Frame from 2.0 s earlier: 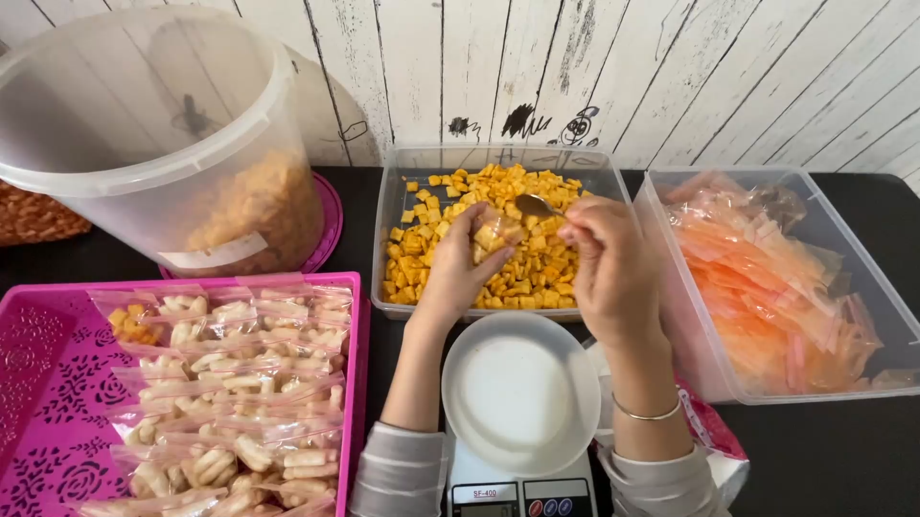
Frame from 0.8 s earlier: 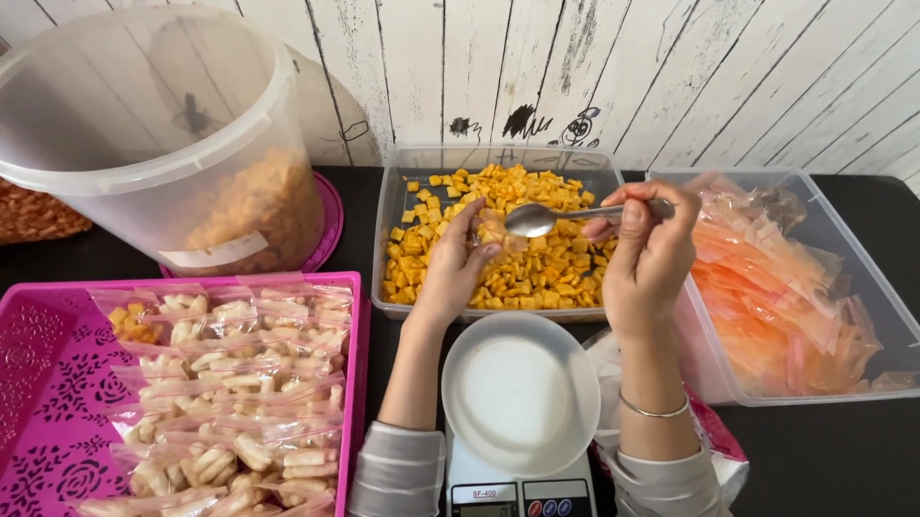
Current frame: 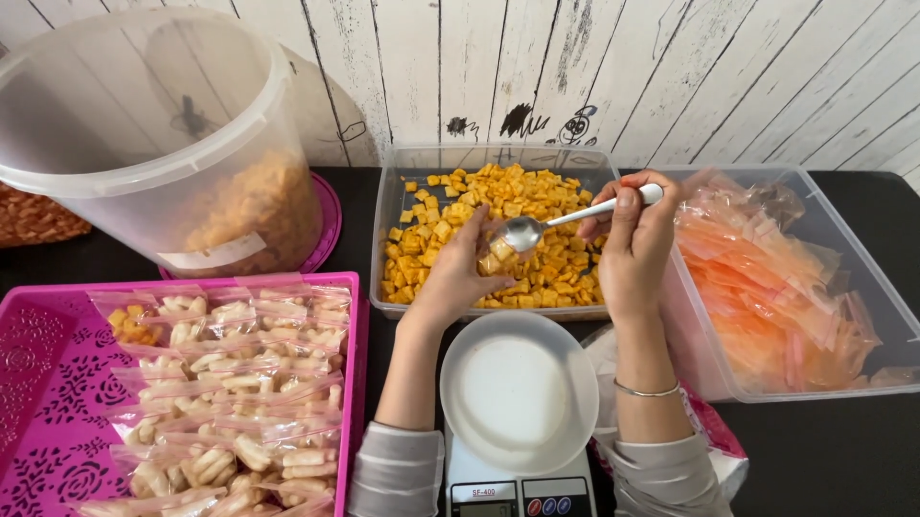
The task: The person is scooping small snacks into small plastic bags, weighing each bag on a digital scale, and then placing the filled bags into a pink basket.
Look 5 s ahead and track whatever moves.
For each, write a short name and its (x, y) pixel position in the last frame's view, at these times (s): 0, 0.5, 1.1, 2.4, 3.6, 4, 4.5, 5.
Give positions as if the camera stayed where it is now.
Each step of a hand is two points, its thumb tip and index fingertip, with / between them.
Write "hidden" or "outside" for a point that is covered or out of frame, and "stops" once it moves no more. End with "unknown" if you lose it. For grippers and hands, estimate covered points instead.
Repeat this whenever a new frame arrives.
metal spoon: (578, 215) (577, 226) (574, 226) (592, 223) (558, 277) (546, 275) stops
left hand: (520, 286)/(486, 206) (504, 273)/(486, 209) (508, 259)/(486, 205) (502, 254)/(483, 207) (480, 219)/(488, 215) (500, 230)/(498, 223) (500, 237)/(494, 232) (509, 238)/(501, 227)
right hand: (633, 193)/(629, 184) (640, 205)/(640, 196) (612, 200)/(609, 203) (659, 202)/(664, 197) (589, 292)/(600, 281) (522, 240)/(529, 236) (518, 238)/(522, 236) (523, 233)/(528, 231)

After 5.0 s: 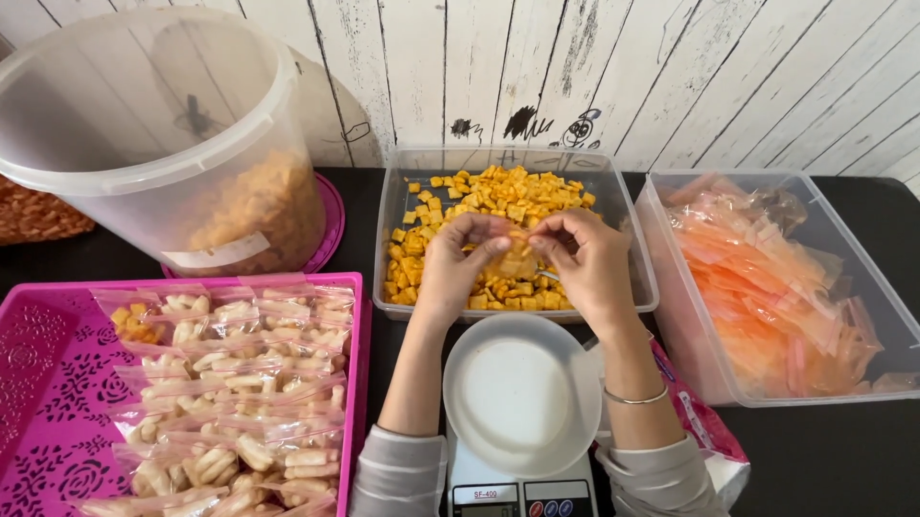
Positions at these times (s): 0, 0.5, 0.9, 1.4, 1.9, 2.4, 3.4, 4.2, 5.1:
small clear zip bag of yellow snacks: (516, 254) (517, 255) (512, 265) (514, 269) (525, 366) (518, 405) (517, 397) (522, 375) (533, 299)
left hand: (515, 239)/(507, 228) (514, 246)/(509, 235) (513, 239)/(512, 234) (511, 241)/(507, 233) (515, 336)/(513, 322) (505, 378)/(503, 364) (479, 362)/(478, 342) (511, 342)/(494, 326) (536, 301)/(505, 255)
right hand: (529, 234)/(534, 232) (535, 233)/(538, 234) (528, 236)/(530, 235) (537, 241)/(544, 234) (547, 336)/(551, 324) (540, 368)/(542, 360) (570, 333)/(568, 315) (573, 334)/(569, 321) (541, 311)/(550, 284)

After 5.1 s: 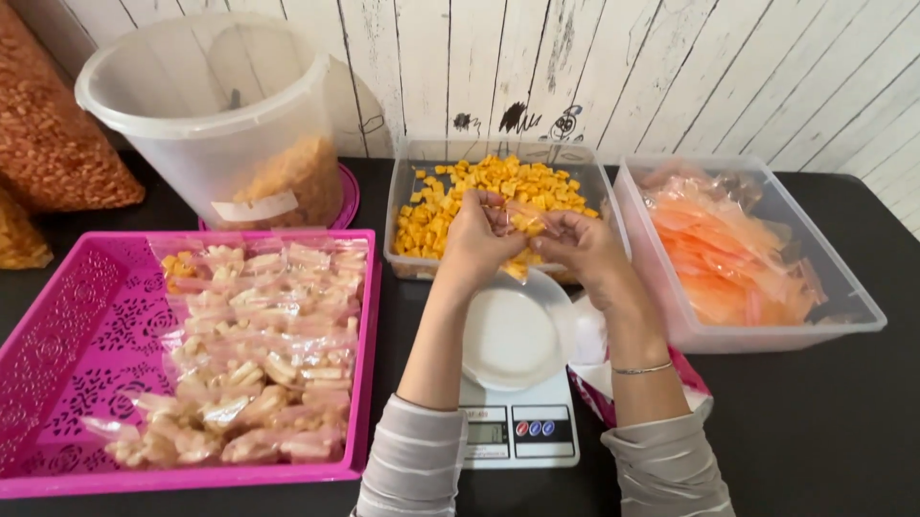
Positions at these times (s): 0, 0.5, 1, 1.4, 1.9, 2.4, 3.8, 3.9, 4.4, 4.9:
small clear zip bag of yellow snacks: (520, 240) (521, 218) (519, 221) (518, 215) (520, 214) (516, 216) (522, 220) (521, 218) (521, 205) (520, 238)
left hand: (524, 242)/(498, 207) (519, 210)/(503, 207) (522, 215)/(508, 213) (522, 210)/(511, 210) (517, 199)/(512, 210) (516, 201)/(510, 200) (517, 197)/(511, 217) (515, 198)/(504, 213) (532, 226)/(510, 206) (520, 266)/(506, 231)
right hand: (527, 247)/(535, 227) (527, 212)/(532, 191) (519, 220)/(529, 201) (522, 216)/(531, 198) (530, 198)/(532, 210) (516, 196)/(525, 198) (531, 191)/(532, 211) (528, 191)/(529, 211) (539, 189)/(538, 194) (528, 236)/(534, 225)

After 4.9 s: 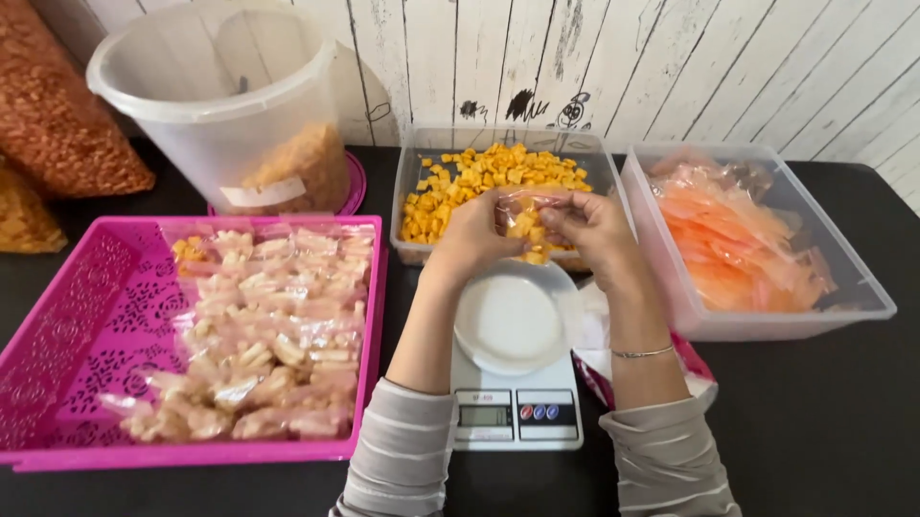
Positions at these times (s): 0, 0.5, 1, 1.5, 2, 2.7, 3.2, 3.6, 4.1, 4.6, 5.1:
small clear zip bag of yellow snacks: (528, 224) (520, 279) (514, 311) (511, 320) (511, 320) (514, 308) (515, 268) (519, 269) (515, 269) (453, 273) (212, 280)
left hand: (527, 253)/(514, 218) (530, 291)/(503, 245) (503, 277)/(491, 264) (490, 273)/(475, 255) (493, 273)/(474, 260) (496, 278)/(478, 265) (515, 256)/(509, 242) (520, 251)/(523, 245) (508, 254)/(504, 249) (449, 250)/(445, 253) (206, 250)/(206, 247)
right hand: (536, 222)/(541, 212) (537, 256)/(541, 246) (532, 287)/(533, 274) (546, 277)/(547, 256) (548, 272)/(541, 259) (514, 285)/(526, 266) (534, 260)/(533, 236) (531, 259)/(536, 252) (549, 263)/(553, 254) (495, 253)/(505, 251) (267, 252)/(279, 244)

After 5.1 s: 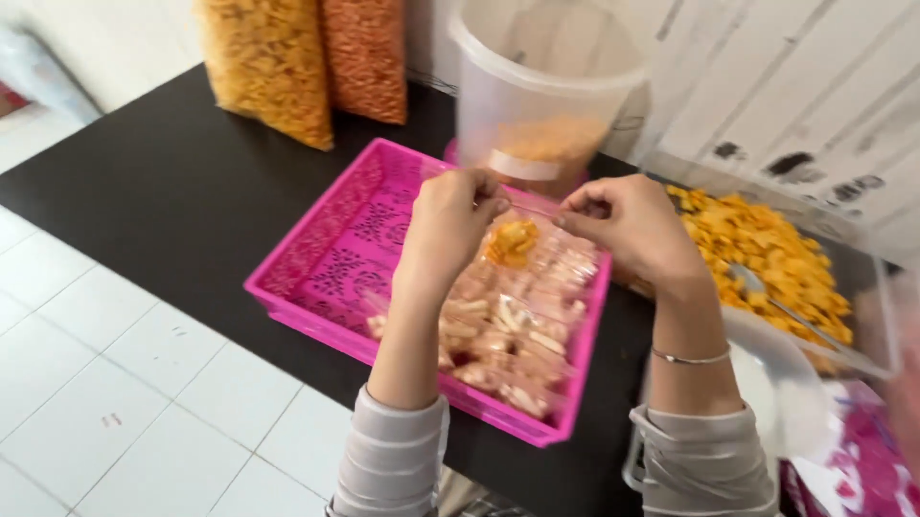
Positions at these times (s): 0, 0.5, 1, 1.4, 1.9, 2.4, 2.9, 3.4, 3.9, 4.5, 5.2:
small clear zip bag of yellow snacks: (512, 237) (416, 186) (437, 206) (440, 204) (437, 214) stops
small empty clear zip bag: hidden hidden hidden hidden hidden hidden hidden hidden outside outside (804, 275)
left hand: (503, 206)/(500, 202) (399, 158)/(403, 153) (421, 186)/(425, 186) (433, 197)/(433, 189) (467, 187)/(466, 177) (665, 262)/(665, 252) outside outside outside outside (797, 269)/(792, 267)
right hand: (556, 229)/(562, 224) (436, 179)/(446, 174) (456, 203)/(466, 208) (461, 201)/(467, 203) (483, 202)/(486, 194) (681, 277)/(683, 265) outside outside outside outside (825, 282)/(845, 274)

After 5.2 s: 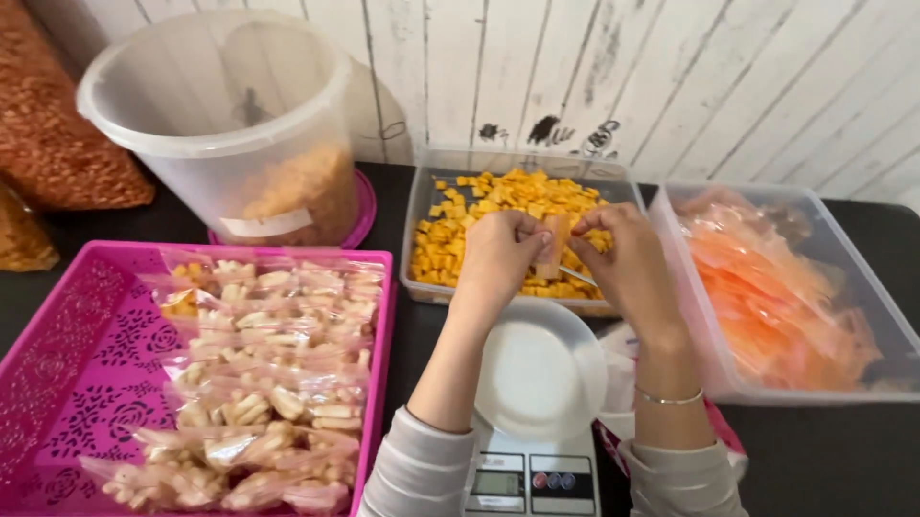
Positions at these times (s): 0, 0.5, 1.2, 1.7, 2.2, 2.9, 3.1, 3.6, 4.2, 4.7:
metal spoon: (578, 276) (578, 276) (578, 276) (578, 276) (578, 276) (579, 242) (577, 234) (574, 232) (564, 241) (626, 219)
small empty clear zip bag: (553, 244) (539, 241) (534, 251) (537, 247) (534, 240) (521, 225) (516, 225) (503, 225) stops
left hand: (545, 241)/(545, 238) (538, 245)/(530, 247) (528, 248)/(518, 246) (541, 275)/(541, 225) (548, 262)/(531, 225) (540, 243)/(516, 222) (532, 242)/(510, 220) (522, 242)/(501, 222) (522, 246)/(507, 219) (520, 250)/(503, 224)
right hand: (569, 245)/(580, 234) (524, 261)/(531, 230) (555, 245)/(538, 249) (537, 253)/(547, 249) (572, 246)/(580, 234) (594, 236)/(603, 230) (601, 215)/(595, 224) (604, 211)/(591, 224) (589, 219)/(575, 232) (670, 205)/(650, 212)

